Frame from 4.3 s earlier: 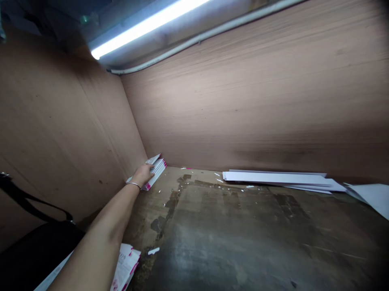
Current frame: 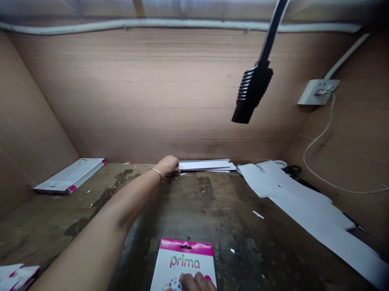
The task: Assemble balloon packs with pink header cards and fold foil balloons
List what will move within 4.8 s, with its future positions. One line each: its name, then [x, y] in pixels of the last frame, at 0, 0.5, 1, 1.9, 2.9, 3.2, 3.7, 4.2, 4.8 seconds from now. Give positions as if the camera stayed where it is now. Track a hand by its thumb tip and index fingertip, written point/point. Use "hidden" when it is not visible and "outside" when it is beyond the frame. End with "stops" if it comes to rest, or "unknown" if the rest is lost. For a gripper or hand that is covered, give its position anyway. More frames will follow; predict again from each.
stack of pink and white balloon packs: hidden hidden [180, 290] outside outside outside outside outside outside
white paper strip: [201, 165] [200, 165] [210, 165] outside outside outside outside outside outside
left hand: [179, 169]/[178, 166] [178, 167]/[176, 166] [195, 171]/[196, 172] outside outside outside outside outside outside

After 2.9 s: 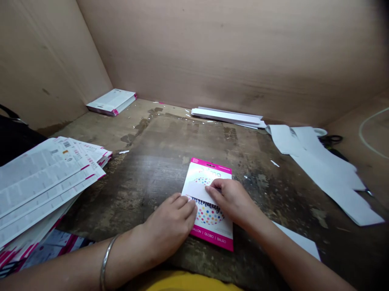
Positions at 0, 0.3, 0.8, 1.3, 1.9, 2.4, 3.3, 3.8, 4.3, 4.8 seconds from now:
stack of pink and white balloon packs: [207, 204] [207, 204] [206, 199] [206, 200] [216, 209] [215, 199] [227, 206] [217, 203] [210, 203] [206, 200]
white paper strip: [224, 202] [268, 225] [253, 212] [261, 213] [245, 212] [256, 196] [228, 205] [210, 195] [208, 195] [203, 195]
left hand: [192, 219]/[198, 211] [192, 216]/[197, 211] [191, 210]/[197, 207] [210, 188]/[201, 183] [215, 197]/[203, 183] [218, 194]/[203, 177] [215, 194]/[202, 177] [193, 188]/[189, 191] [188, 186]/[189, 191] [191, 191]/[193, 193]
right hand: [208, 187]/[213, 197] [208, 189]/[211, 197] [214, 217]/[208, 204] [215, 217]/[208, 205] [254, 206]/[258, 216] [230, 227]/[227, 201] [247, 207]/[232, 192] [233, 201]/[221, 191] [219, 198]/[213, 192] [212, 222]/[209, 197]

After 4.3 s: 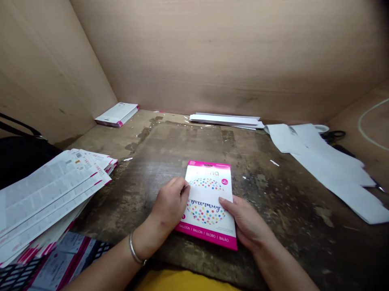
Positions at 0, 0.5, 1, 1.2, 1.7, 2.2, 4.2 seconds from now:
white paper strip: [205, 196] [201, 196] [199, 194] [200, 196] [197, 193] [200, 196] [208, 198]
left hand: [187, 188]/[188, 193] [190, 192]/[192, 194] [190, 194]/[191, 197] [191, 194]/[192, 195] [188, 196]/[191, 197] [191, 198]/[193, 199] [186, 213]/[197, 205]
right hand: [215, 198]/[210, 193] [210, 222]/[206, 198] [201, 222]/[201, 192] [207, 228]/[205, 201] [197, 230]/[196, 199] [198, 237]/[197, 205] unknown

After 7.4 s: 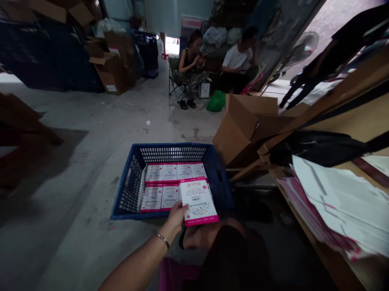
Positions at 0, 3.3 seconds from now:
left hand: [189, 200]/[189, 201] outside

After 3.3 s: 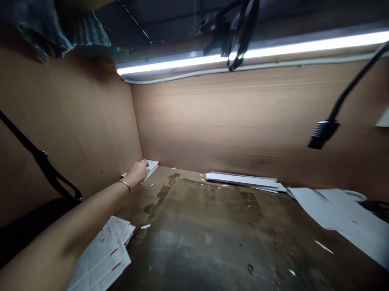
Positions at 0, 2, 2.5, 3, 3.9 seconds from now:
stack of pink and white balloon packs: [145, 168] [144, 166] [145, 166] [214, 195] outside
left hand: [154, 168]/[152, 166] [150, 173]/[149, 170] [151, 172]/[149, 169] [200, 193]/[207, 190] outside

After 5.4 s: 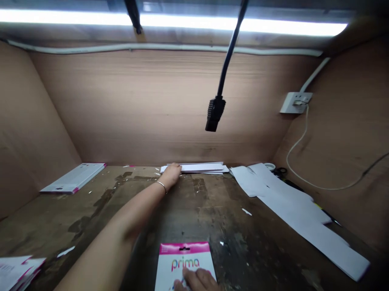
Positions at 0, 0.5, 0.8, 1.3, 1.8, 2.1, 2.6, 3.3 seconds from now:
white paper strip: [198, 167] [200, 167] [201, 163] [220, 269] outside outside outside outside
left hand: [184, 173]/[183, 169] [181, 170]/[180, 168] [186, 167]/[184, 166] [202, 268]/[198, 267] outside outside outside outside

